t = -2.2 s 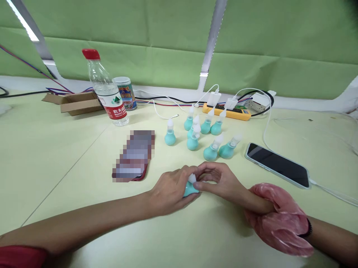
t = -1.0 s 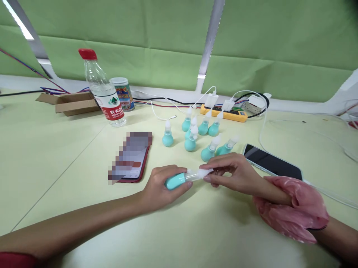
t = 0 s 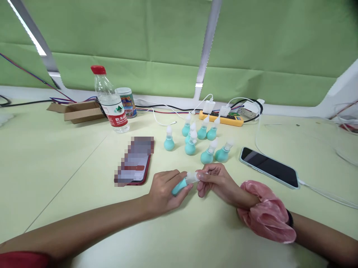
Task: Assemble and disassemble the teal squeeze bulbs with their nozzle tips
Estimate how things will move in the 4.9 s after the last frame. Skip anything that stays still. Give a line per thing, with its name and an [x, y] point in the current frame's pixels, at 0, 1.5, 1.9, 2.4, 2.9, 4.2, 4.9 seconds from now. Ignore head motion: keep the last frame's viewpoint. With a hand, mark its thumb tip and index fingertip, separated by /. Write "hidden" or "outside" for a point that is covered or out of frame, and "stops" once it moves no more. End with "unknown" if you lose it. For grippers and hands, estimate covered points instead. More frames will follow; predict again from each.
teal squeeze bulb with white nozzle tip: [182, 185] [182, 161] [185, 162] [186, 164] stops
left hand: [190, 185]/[190, 178] [185, 157]/[183, 149] [186, 164]/[184, 158] stops
right hand: [198, 176]/[202, 181] [185, 169]/[185, 155] [184, 169]/[184, 160] [188, 168]/[191, 153] [190, 168]/[189, 153] [190, 169]/[186, 154] [190, 166]/[186, 154]

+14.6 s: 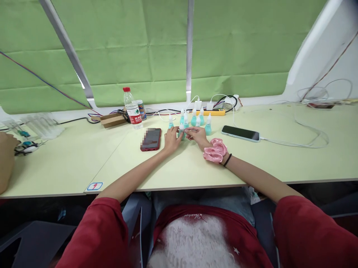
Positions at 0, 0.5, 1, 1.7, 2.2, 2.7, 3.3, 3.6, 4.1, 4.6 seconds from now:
right hand: [187, 127]/[185, 126] [187, 128]/[185, 127] [185, 129]/[186, 129] [182, 132]/[183, 130] stops

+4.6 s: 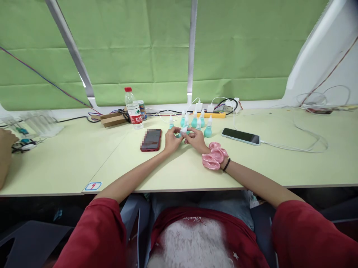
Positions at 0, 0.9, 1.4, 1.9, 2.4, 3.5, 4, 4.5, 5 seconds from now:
teal squeeze bulb with white nozzle tip: [183, 134] [182, 138] [181, 139] [181, 139] [181, 139] [182, 139] [182, 139] [181, 139] [178, 141]

